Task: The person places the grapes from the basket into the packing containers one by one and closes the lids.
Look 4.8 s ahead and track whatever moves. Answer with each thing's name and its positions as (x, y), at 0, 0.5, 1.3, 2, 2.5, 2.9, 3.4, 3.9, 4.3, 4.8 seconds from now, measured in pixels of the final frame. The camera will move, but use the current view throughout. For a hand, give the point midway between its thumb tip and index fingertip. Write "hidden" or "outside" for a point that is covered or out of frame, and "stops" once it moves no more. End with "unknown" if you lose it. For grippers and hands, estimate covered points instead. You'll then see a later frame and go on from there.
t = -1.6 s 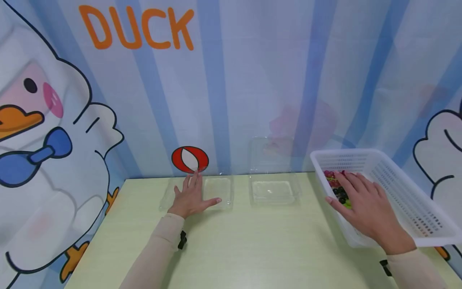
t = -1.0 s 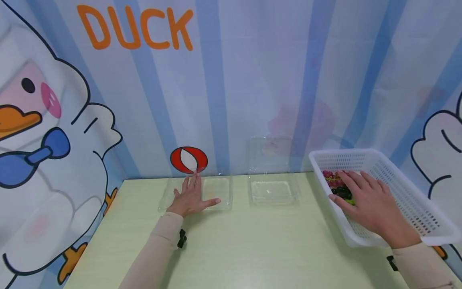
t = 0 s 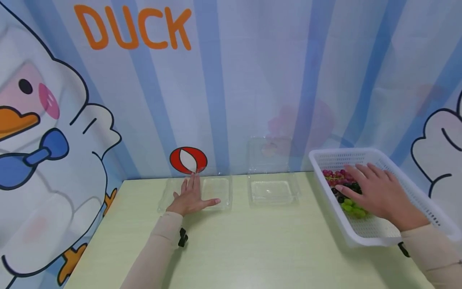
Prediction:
right hand: (332, 176) (338, 173) (339, 173) (345, 181) (345, 186) (344, 186) (344, 184) (344, 189) (344, 188) (340, 189)

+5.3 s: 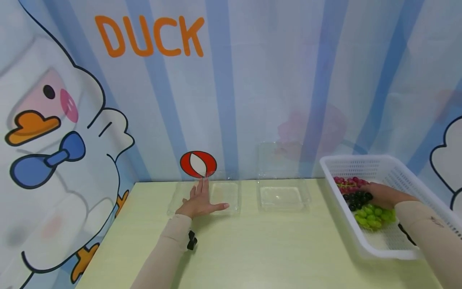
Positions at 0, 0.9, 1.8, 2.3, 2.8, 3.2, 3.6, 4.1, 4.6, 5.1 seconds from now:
bunch of black grapes: (360, 199) hidden hidden (364, 198) (368, 194) (368, 192) (368, 189) (366, 186) (364, 183) (360, 180)

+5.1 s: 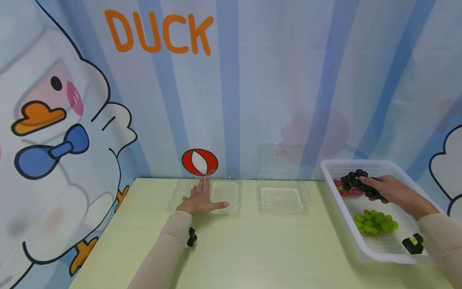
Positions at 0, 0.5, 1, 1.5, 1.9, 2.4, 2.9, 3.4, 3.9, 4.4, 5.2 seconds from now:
bunch of black grapes: (361, 183) (359, 183) (355, 183) (351, 183) (349, 182) (345, 181) (339, 180) (332, 180) (325, 178) (321, 177) (314, 178)
right hand: (352, 182) (351, 183) (347, 184) (343, 183) (339, 181) (336, 180) (332, 180) (323, 176) (317, 175) (314, 175) (308, 176)

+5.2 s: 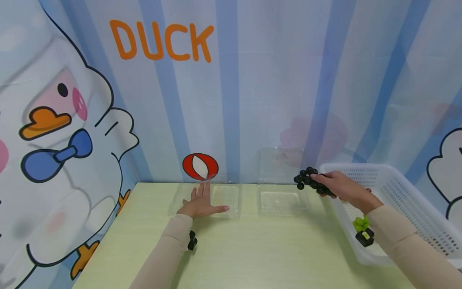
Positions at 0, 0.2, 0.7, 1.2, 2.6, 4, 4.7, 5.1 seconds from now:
bunch of black grapes: (313, 181) (311, 181) (308, 182) (305, 183) (296, 184) (278, 184) (270, 185) (264, 186)
right hand: (307, 179) (306, 180) (304, 181) (301, 181) (295, 181) (281, 180) (269, 183) (267, 182)

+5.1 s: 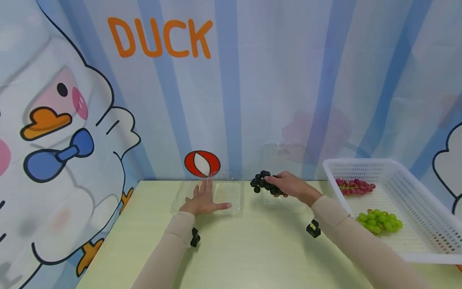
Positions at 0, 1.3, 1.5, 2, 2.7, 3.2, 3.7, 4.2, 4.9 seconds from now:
bunch of black grapes: (266, 183) (248, 186) (246, 187) (242, 188) (235, 189) (228, 189) (221, 190) stops
right hand: (269, 179) (251, 183) (248, 185) (244, 185) (235, 186) (229, 184) (222, 186) (221, 188) (224, 184)

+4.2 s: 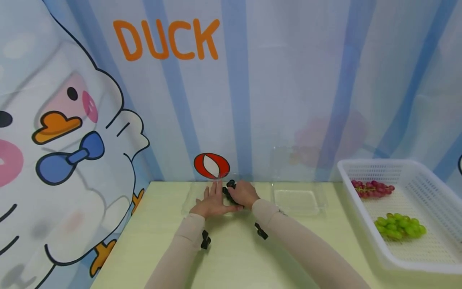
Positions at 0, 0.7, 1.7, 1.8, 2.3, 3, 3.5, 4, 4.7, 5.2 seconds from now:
right hand: (232, 189) (234, 185) (229, 192) (229, 191) (229, 193) (227, 192) (229, 192) (235, 190) (252, 184) (272, 179)

